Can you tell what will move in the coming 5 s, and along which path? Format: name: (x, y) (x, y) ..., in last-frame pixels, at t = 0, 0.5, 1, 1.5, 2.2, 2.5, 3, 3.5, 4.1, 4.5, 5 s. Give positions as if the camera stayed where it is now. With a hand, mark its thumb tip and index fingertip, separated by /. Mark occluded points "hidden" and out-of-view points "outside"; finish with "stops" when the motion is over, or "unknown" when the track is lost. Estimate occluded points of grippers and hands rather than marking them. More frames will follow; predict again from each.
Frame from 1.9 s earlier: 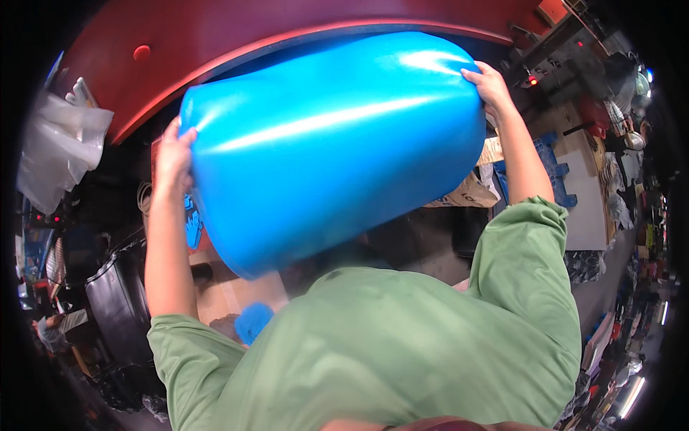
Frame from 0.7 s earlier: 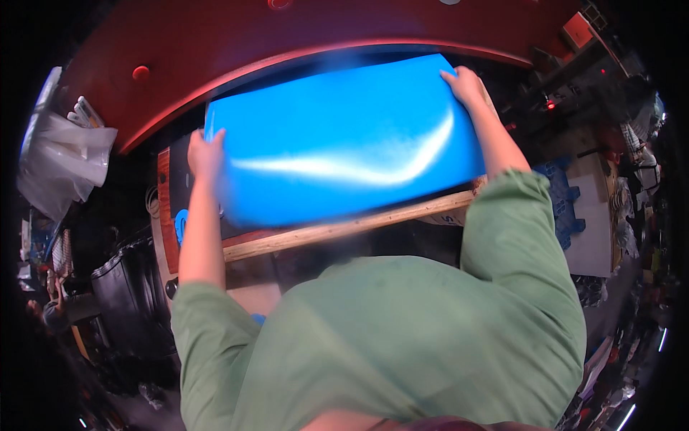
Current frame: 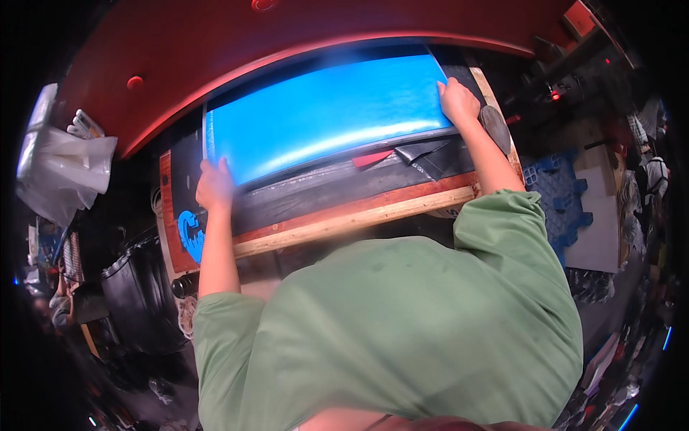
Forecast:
glossy blue sheet: (326, 116) (350, 105) (317, 127) (253, 140) stops
gray oval cutting die: (495, 129) (495, 129) (498, 130) (320, 118) (258, 142) (261, 142) (269, 131) (269, 131) hidden hidden hidden
sliding press tray with wooden handle: (339, 183) (339, 183) (339, 183) (339, 183) (339, 183) (339, 183) (306, 190) (272, 176) (460, 75) (496, 89) (474, 99)
left hand: (222, 157)/(208, 166) (220, 166)/(201, 163) (255, 210)/(242, 192) (259, 206)/(250, 191) (282, 197)/(272, 180) (282, 197)/(270, 179) (283, 214)/(275, 213) (245, 227)/(226, 223) (388, 109)/(367, 95) (421, 130)/(399, 114) (408, 146)/(388, 128)
right hand: (439, 82)/(449, 87) (458, 87)/(473, 82) (489, 137)/(503, 113) (320, 131)/(320, 83) (262, 148)/(266, 120) (261, 151)/(269, 122) (364, 203)/(368, 193) (310, 158)/(319, 152) (574, 18)/(567, 27) (608, 38)/(598, 38) (523, 94)/(525, 98)

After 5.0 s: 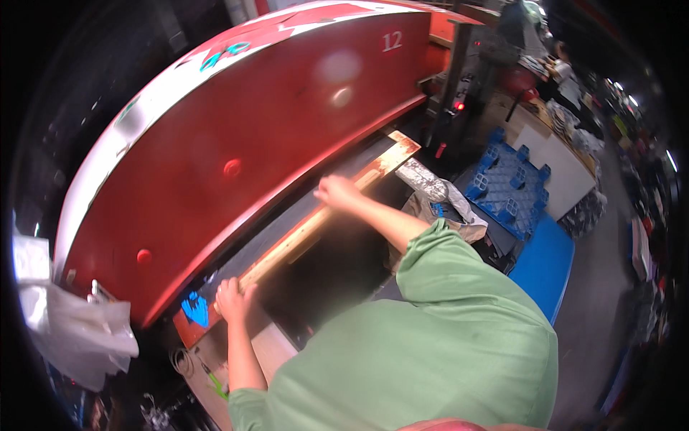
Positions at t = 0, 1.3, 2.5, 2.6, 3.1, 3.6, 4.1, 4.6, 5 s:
gray oval cutting die: hidden (181, 323) (187, 333) (188, 329) (195, 304) (192, 307) stops
sliding press tray with wooden handle: (293, 221) (245, 337) (245, 337) (245, 337) (245, 337) (245, 337) (246, 336) (245, 332) (244, 314)
blue jagged cutout: hidden hidden (206, 330) (205, 330) (168, 342) (169, 352) stops
left hand: (255, 288)/(237, 284) (218, 355)/(198, 342) (197, 324)/(200, 326) (192, 325)/(194, 326) (162, 352)/(165, 350) (185, 361)/(175, 357) (222, 379)/(215, 378) (219, 375)/(213, 382) (212, 362)/(210, 369)
right hand: (314, 193)/(322, 192) (189, 330)/(178, 314) (184, 324)/(184, 315) (185, 321)/(186, 308) (201, 310)/(195, 294) (198, 313)/(193, 297) (201, 314)/(194, 299) (207, 266)/(211, 259) (256, 183)/(266, 181)

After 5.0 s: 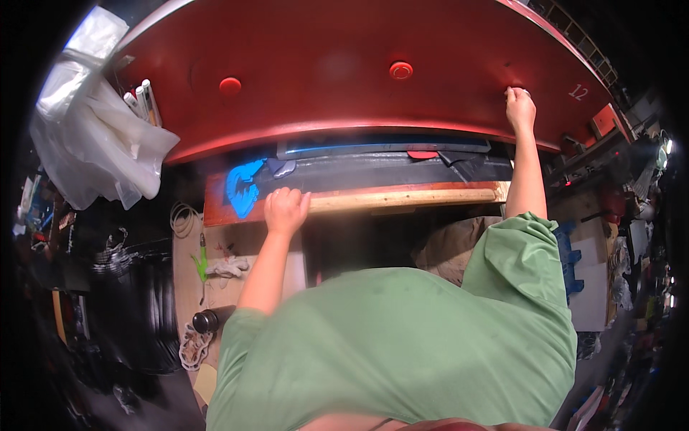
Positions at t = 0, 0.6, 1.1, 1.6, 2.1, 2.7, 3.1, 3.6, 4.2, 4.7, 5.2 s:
gray oval cutting die: (349, 124) (349, 124) (349, 124) (341, 127) (371, 127) (375, 130) (372, 132) (380, 137) (383, 141) stops
sliding press tray with wooden handle: (366, 175) (361, 152) (360, 174) (359, 204) (359, 204) (359, 204) (359, 204) (359, 204) (361, 188) (375, 180) (385, 181)
blue jagged cutout: hidden hidden hidden hidden (356, 121) (347, 134) (286, 130) (258, 140) (272, 177) stops
left hand: (307, 195)/(297, 201) (301, 169)/(291, 174) (306, 195)/(295, 199) (332, 156)/(331, 148) (347, 150)/(333, 142) (339, 137)/(340, 137) (285, 134)/(285, 135) (269, 164)/(259, 151) (309, 197)/(304, 193) (357, 215)/(345, 205) (349, 208)/(338, 201)
right hand: (509, 86)/(509, 92) (398, 168)/(407, 167) (395, 184)/(405, 186) (329, 135)/(339, 109) (362, 109)/(364, 106) (371, 103)/(371, 104) (365, 100)/(364, 103) (365, 134)/(374, 111) (386, 204)/(392, 188) (507, 114)/(505, 118) (432, 193)/(439, 192)

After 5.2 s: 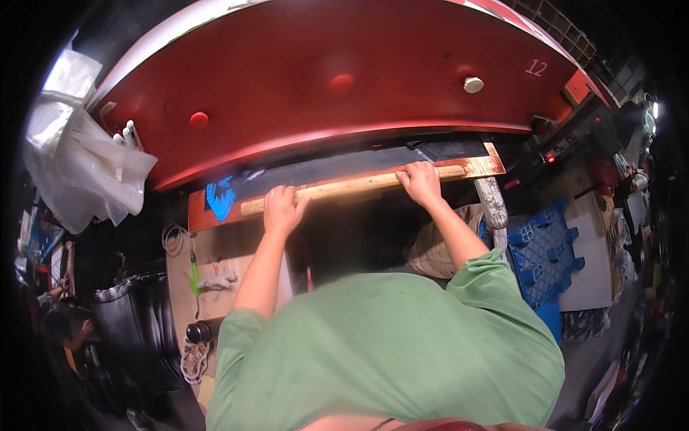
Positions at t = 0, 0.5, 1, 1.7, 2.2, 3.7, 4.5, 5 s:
gray oval cutting die: (352, 134) (352, 134) (352, 134) (382, 139) (372, 130) (332, 79) (332, 79) hidden
sliding press tray with wooden handle: (344, 167) (341, 171) (328, 174) (328, 174) (328, 174) (328, 174) (298, 171) (313, 174)
blue jagged cutout: hidden hidden hidden (354, 109) (347, 113) (197, 142) stops
left hand: (306, 198)/(294, 193) (303, 193)/(292, 198) (310, 193)/(299, 191) (342, 184)/(337, 159) (351, 137)/(350, 139) (293, 201)/(287, 193) (296, 224)/(276, 205) (296, 222)/(281, 208)
right hand: (400, 174)/(407, 173) (405, 175)/(414, 177) (388, 148)/(397, 141) (363, 106)/(366, 105) (362, 101)/(361, 104) (379, 149)/(392, 127) (366, 148)/(373, 141) (456, 58)/(462, 68)

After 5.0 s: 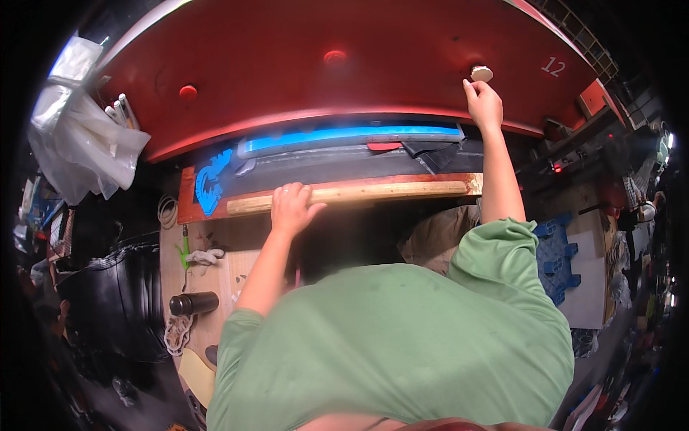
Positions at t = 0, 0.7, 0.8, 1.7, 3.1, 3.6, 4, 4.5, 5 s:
gray oval cutting die: hidden hidden hidden (361, 108) (411, 80) stops
sliding press tray with wooden handle: (339, 167) (347, 169) (346, 168) (342, 188) (342, 188) (363, 159) (373, 126) (378, 112) (357, 114)
left hand: (321, 204)/(310, 191) (323, 205)/(310, 192) (321, 204)/(309, 192) (362, 181)/(363, 154) (356, 180)/(356, 160) (375, 192)/(376, 177) (375, 156)/(372, 139) (366, 143)/(364, 126) (354, 145)/(349, 131)
right hand: (465, 82)/(470, 90) (398, 177)/(407, 182) (397, 174)/(407, 181) (362, 131)/(378, 115) (409, 163)/(419, 151) (405, 173)/(416, 164) (438, 56)/(442, 59) (424, 65)/(427, 70) (386, 128)/(393, 133)

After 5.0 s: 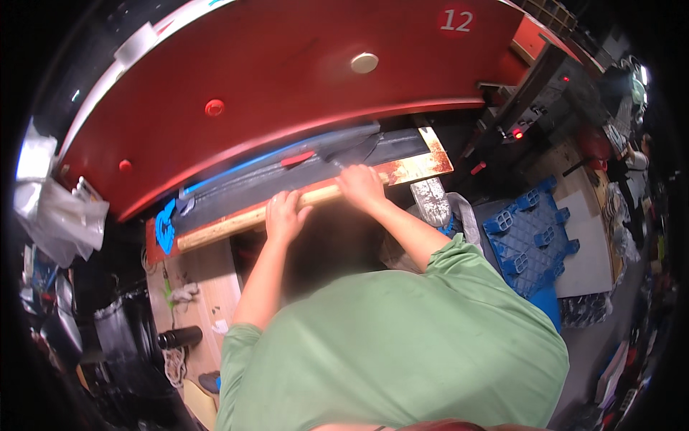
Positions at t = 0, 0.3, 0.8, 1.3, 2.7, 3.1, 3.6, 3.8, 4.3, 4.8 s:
gray oval cutting die: (343, 138) (343, 138) (331, 173) (359, 172) (363, 162) (363, 162) (363, 162) (363, 162) (363, 162) (358, 165)
sliding press tray with wooden handle: (296, 181) (310, 201) (305, 245) (305, 245) (319, 246) (310, 181) (312, 178) (310, 180) (282, 232) (306, 248)
left hand: (305, 210)/(295, 196) (324, 233)/(315, 220) (339, 240)/(333, 211) (341, 245)/(336, 217) (333, 249)/(327, 225) (333, 206)/(322, 194) (315, 197)/(305, 191) (313, 197)/(305, 198) (297, 243)/(289, 244) (350, 217)/(345, 202)
right hand: (337, 179)/(347, 181) (358, 205)/(368, 205) (320, 192)/(330, 159) (359, 158)/(363, 149) (376, 254)/(379, 240) (392, 68)/(393, 68) (352, 191)/(359, 179) (354, 196)/(361, 181) (342, 246)/(341, 223) (348, 179)/(360, 153)

